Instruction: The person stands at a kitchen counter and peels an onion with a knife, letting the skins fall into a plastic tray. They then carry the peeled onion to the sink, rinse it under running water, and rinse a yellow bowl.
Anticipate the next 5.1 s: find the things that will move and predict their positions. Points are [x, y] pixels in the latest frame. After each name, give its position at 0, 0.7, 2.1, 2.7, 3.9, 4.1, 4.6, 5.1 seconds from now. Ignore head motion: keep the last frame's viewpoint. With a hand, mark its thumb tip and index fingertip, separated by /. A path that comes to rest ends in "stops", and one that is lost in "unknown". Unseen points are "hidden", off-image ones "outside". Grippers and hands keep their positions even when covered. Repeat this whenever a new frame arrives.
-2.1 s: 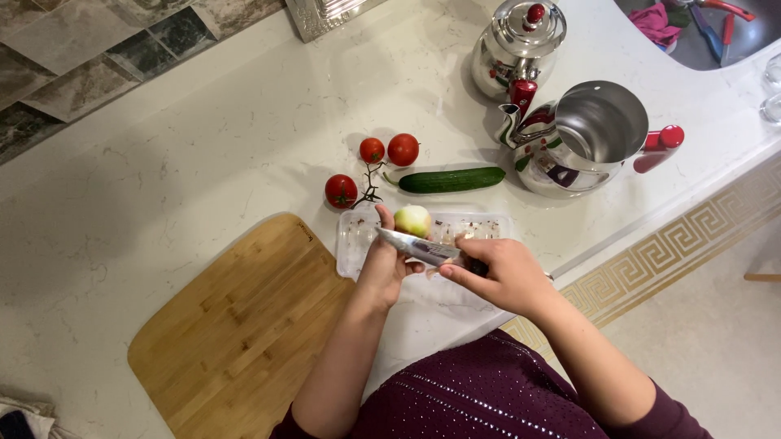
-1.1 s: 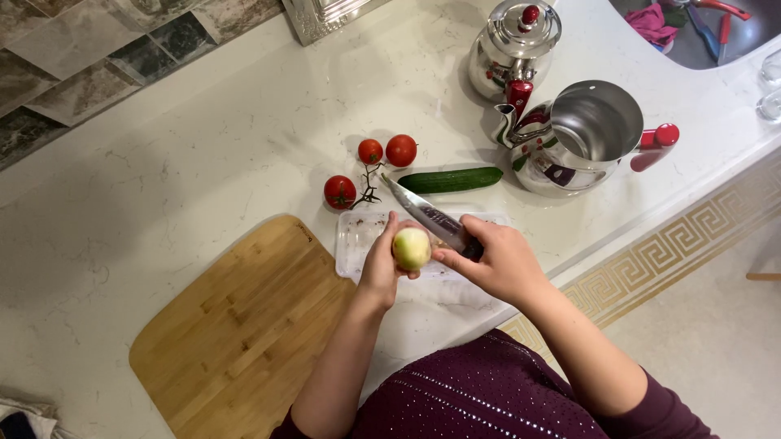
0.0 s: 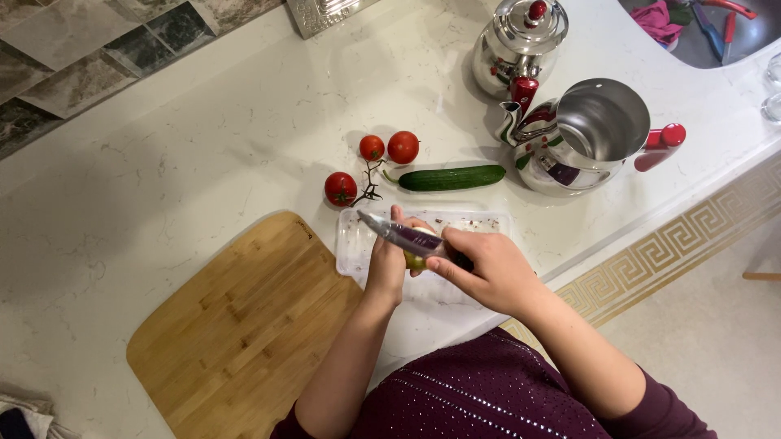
small white onion: [417, 250] [405, 225] [419, 234] [413, 228] [419, 232] [421, 230] [430, 239] [439, 248]
kitchen knife: [427, 245] [468, 231] [440, 238] [485, 234] [502, 240] [493, 228] [461, 231] [461, 225]
left hand: [390, 208]/[427, 240] [377, 208]/[412, 221] [397, 219]/[421, 230] [407, 223]/[407, 223] [421, 239]/[418, 216] [408, 228]/[418, 222] [433, 262]/[418, 221] [430, 267]/[440, 225]
right hand: [429, 263]/[453, 257] [470, 264]/[478, 250] [444, 254]/[462, 254] [477, 253]/[481, 259] [476, 275]/[478, 254] [466, 258]/[476, 241] [441, 258]/[467, 250] [439, 272]/[467, 240]

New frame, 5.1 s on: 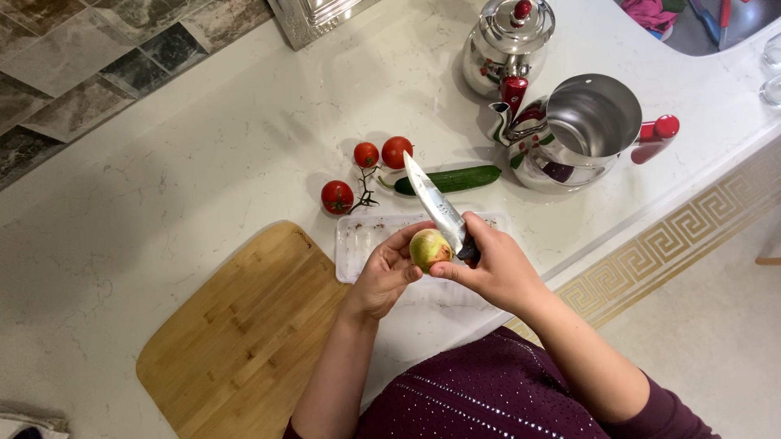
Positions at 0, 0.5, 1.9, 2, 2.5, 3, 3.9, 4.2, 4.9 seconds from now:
small white onion: [430, 249] [429, 250] [429, 232] [423, 231] [411, 235] [418, 239] [431, 246] [432, 246] [420, 234]
kitchen knife: [450, 224] [445, 230] [433, 289] [426, 301] [475, 228] [468, 235] [451, 232] [447, 233] [423, 289]
left hand: [422, 269]/[430, 225] [420, 268]/[425, 225] [435, 237]/[418, 215] [420, 233]/[408, 218] [400, 241]/[396, 222] [386, 222]/[427, 216] [406, 225]/[438, 222] [410, 227]/[434, 218] [410, 225]/[407, 217]
right hand: [430, 273]/[457, 239] [431, 263]/[451, 246] [434, 299]/[453, 282] [425, 320]/[452, 297] [473, 249]/[478, 249] [452, 258]/[474, 253] [439, 259]/[470, 248] [440, 258]/[466, 249] [423, 310]/[447, 301]

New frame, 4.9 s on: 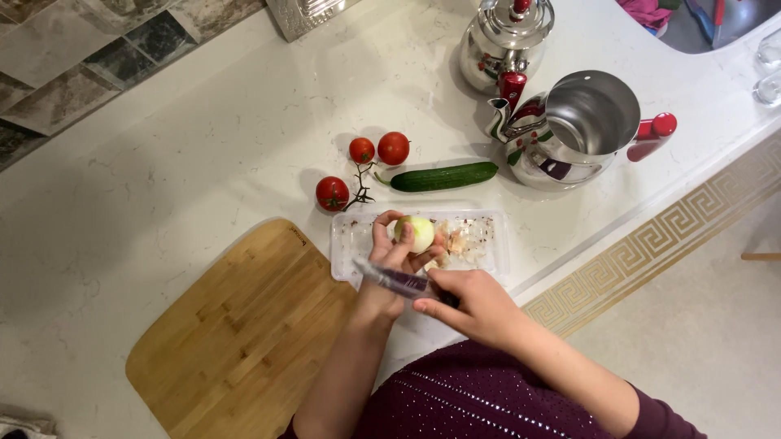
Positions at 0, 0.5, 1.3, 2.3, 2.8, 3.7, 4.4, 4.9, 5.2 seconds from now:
small white onion: [415, 233] [410, 229] [361, 236] [372, 239] [380, 246] [404, 245] [406, 246] [423, 238] [430, 236]
kitchen knife: [419, 288] [460, 224] [447, 292] [461, 232] [439, 237] [425, 236] [427, 238] [460, 225] [485, 231]
left hand: [405, 224]/[402, 215] [390, 221]/[415, 212] [359, 231]/[355, 217] [349, 227]/[377, 224] [335, 234]/[380, 228] [361, 239]/[406, 219] [367, 238]/[411, 217] [398, 228]/[418, 206] [414, 240]/[419, 203]
right hand: [419, 309]/[443, 299] [437, 260]/[462, 246] [451, 312]/[450, 293] [451, 262]/[475, 257] [423, 269]/[444, 236] [410, 269]/[432, 236] [421, 263]/[436, 232] [429, 260]/[450, 235] [440, 254]/[454, 227]

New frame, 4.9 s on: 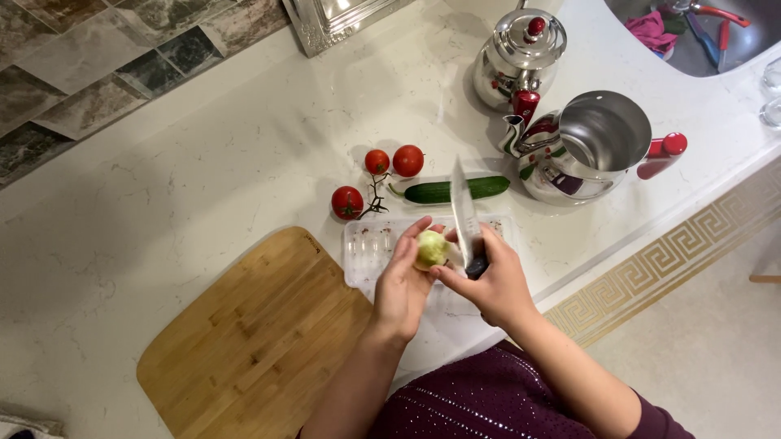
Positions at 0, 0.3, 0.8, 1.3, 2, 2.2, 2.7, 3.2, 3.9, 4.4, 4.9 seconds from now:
small white onion: [431, 249] [438, 247] [444, 253] [440, 254] [435, 261] [434, 262] [444, 264] [452, 262] [407, 247] [403, 260] [425, 252]
kitchen knife: [467, 237] [491, 243] [491, 244] [492, 242] [477, 246] [470, 245] [498, 259] [493, 245] [487, 244] [480, 254] [480, 241]
left hand: [407, 239]/[426, 218] [422, 251]/[427, 216] [449, 272]/[443, 233] [454, 277]/[442, 233] [457, 274]/[433, 238] [456, 277]/[433, 244] [446, 285]/[451, 245] [442, 269]/[447, 242] [407, 258]/[397, 231] [397, 281]/[391, 235] [423, 268]/[416, 234]
right hand: [436, 270]/[457, 246] [448, 265]/[461, 239] [454, 266]/[464, 241] [455, 266]/[464, 258] [441, 275]/[459, 260] [439, 280]/[450, 254] [462, 269]/[471, 263] [456, 270]/[461, 248] [460, 276]/[471, 263] [451, 278]/[452, 259] [458, 262]/[469, 254]

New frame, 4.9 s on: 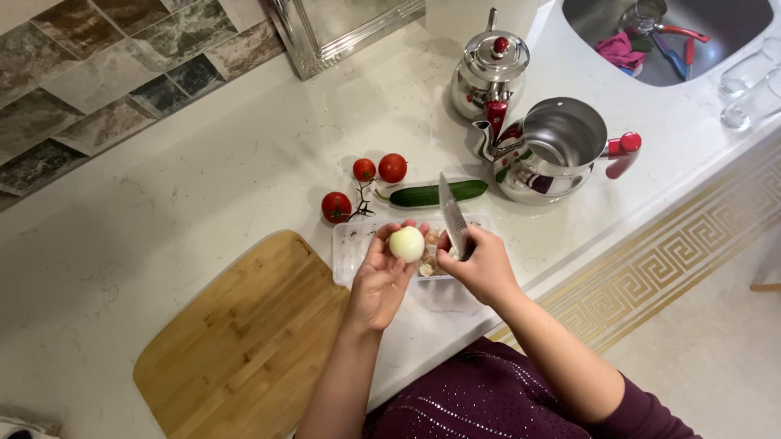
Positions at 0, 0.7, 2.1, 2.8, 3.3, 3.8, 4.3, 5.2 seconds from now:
small white onion: [406, 244] [464, 223] outside outside outside outside outside [542, 42]
kitchen knife: [458, 233] [568, 237] [765, 70] [744, 96] stops
left hand: [404, 259]/[398, 227] [453, 225]/[467, 206] outside outside outside outside outside [530, 7]/[539, 24]
right hand: [440, 254]/[451, 248] [584, 266]/[587, 209] outside outside outside outside outside outside

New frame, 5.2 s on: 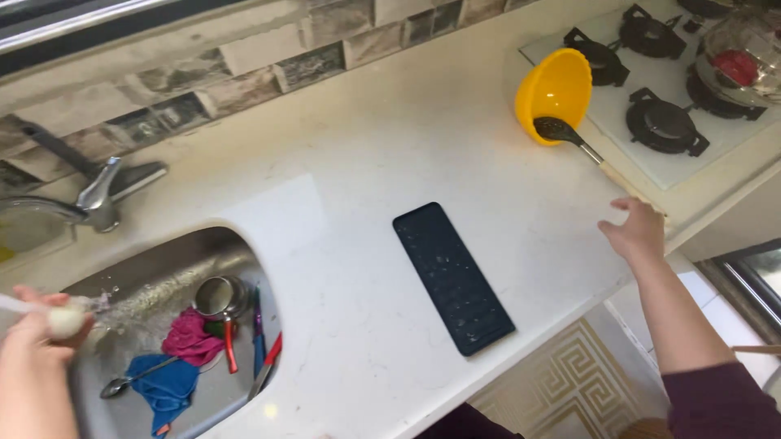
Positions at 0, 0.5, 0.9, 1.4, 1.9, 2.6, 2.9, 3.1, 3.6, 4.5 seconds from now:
small white onion: [63, 321] [61, 323] [58, 324] [74, 327] [150, 371] [95, 369] [95, 367] [89, 376] [115, 380] [111, 392]
yellow plastic bowl: [554, 98] [554, 98] [554, 98] [546, 71] [328, 142] [111, 287] [112, 287] [114, 297] [154, 295] [147, 309]
black slotted spoon with wooden handle: [596, 156] [606, 141] [547, 258] [521, 268] [521, 268] hidden hidden hidden hidden hidden
right hand: [597, 225]/[613, 206] [627, 174]/[634, 162] [588, 255]/[582, 241] [572, 82]/[568, 105] [369, 132]/[365, 134] [107, 266]/[110, 231] [84, 370]/[81, 326] [136, 353]/[112, 329] [98, 297]/[108, 298] [102, 311]/[98, 314]

